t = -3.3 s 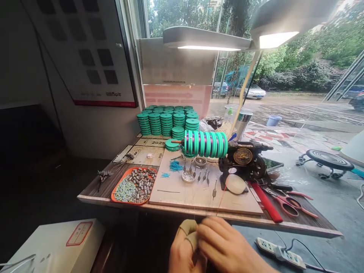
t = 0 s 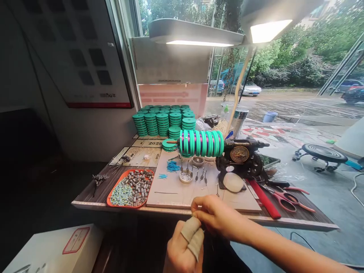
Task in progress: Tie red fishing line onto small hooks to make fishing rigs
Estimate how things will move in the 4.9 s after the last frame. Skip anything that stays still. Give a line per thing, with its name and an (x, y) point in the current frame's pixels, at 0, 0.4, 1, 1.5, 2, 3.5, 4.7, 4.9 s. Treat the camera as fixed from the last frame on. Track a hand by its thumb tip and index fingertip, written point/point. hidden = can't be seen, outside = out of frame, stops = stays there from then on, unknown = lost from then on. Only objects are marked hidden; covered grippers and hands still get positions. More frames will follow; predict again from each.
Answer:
red fishing line: (224, 193) (212, 217) (213, 220) (218, 190) (208, 218) (213, 190) stops
thin rig line with sinker and small metal end fitting: (217, 194) (204, 191) (218, 197) (214, 195) (212, 195) (202, 190) (206, 192) (204, 191)
left hand: (198, 236)/(209, 230) (207, 245)/(206, 248) (201, 247)/(207, 247) (200, 241)/(204, 241) (203, 244)/(198, 249) (188, 245)/(196, 238) (185, 244)/(189, 238) (190, 247)/(201, 246)
right hand: (196, 214)/(196, 220) (217, 243)/(210, 248) (206, 262)/(209, 270) (195, 222)/(195, 228) (203, 259)/(200, 261) (180, 215)/(181, 223) stops

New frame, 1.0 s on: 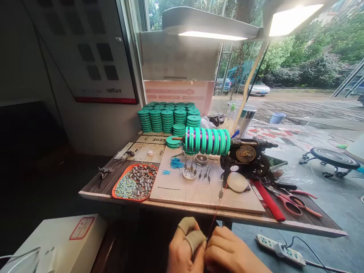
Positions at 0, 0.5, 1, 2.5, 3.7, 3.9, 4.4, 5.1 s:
red fishing line: (215, 216) (222, 187) (210, 214) (216, 187) (216, 188) (217, 188) (203, 214) (216, 186)
thin rig line with sinker and small metal end fitting: (221, 194) (217, 192) (215, 192) (205, 186) (209, 189) (207, 187) (214, 192) (204, 184)
left hand: (202, 241)/(208, 242) (202, 235)/(205, 236) (205, 238)/(200, 242) (190, 239)/(198, 233) (187, 237)/(191, 232) (191, 240)/(203, 240) (197, 231)/(191, 234) (184, 233)/(187, 221)
right hand: (208, 256)/(209, 263) (197, 216)/(197, 222) (205, 252)/(201, 254) (182, 209)/(183, 217) (181, 210)/(179, 216) (181, 211)/(181, 217) (201, 248)/(194, 248) (180, 210)/(183, 218)

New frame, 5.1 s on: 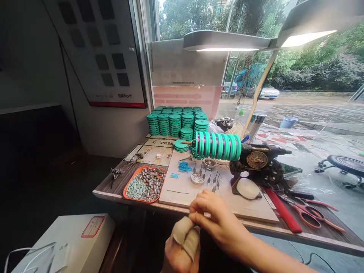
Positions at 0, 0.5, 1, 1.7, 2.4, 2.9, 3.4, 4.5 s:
red fishing line: (227, 190) (230, 189) (222, 209) (230, 196) (229, 189) (218, 209) (228, 191) (217, 216)
thin rig line with sinker and small metal end fitting: (214, 188) (219, 185) (220, 190) (225, 195) (217, 183) (217, 189) (218, 185) (225, 195)
left hand: (195, 236)/(198, 224) (207, 228)/(206, 232) (213, 236)/(206, 235) (203, 231)/(211, 226) (203, 227)/(208, 230) (210, 233)/(203, 235) (204, 235)/(208, 230) (201, 238)/(210, 246)
right hand: (191, 212)/(194, 221) (197, 204)/(198, 210) (221, 247)/(209, 243) (201, 224)/(203, 236) (192, 207)/(191, 212) (213, 248)/(204, 246) (189, 212)/(192, 219) (207, 260)/(212, 268)

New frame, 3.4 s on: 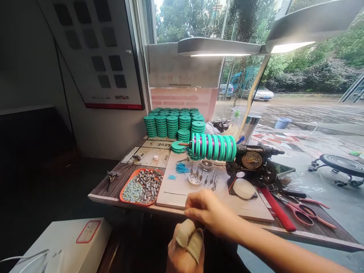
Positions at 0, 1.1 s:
red fishing line: (225, 192) (214, 217)
thin rig line with sinker and small metal end fitting: (214, 187) (221, 196)
left hand: (202, 237)/(205, 232) (199, 240)/(208, 248)
right hand: (187, 214)/(190, 221) (204, 262)/(210, 270)

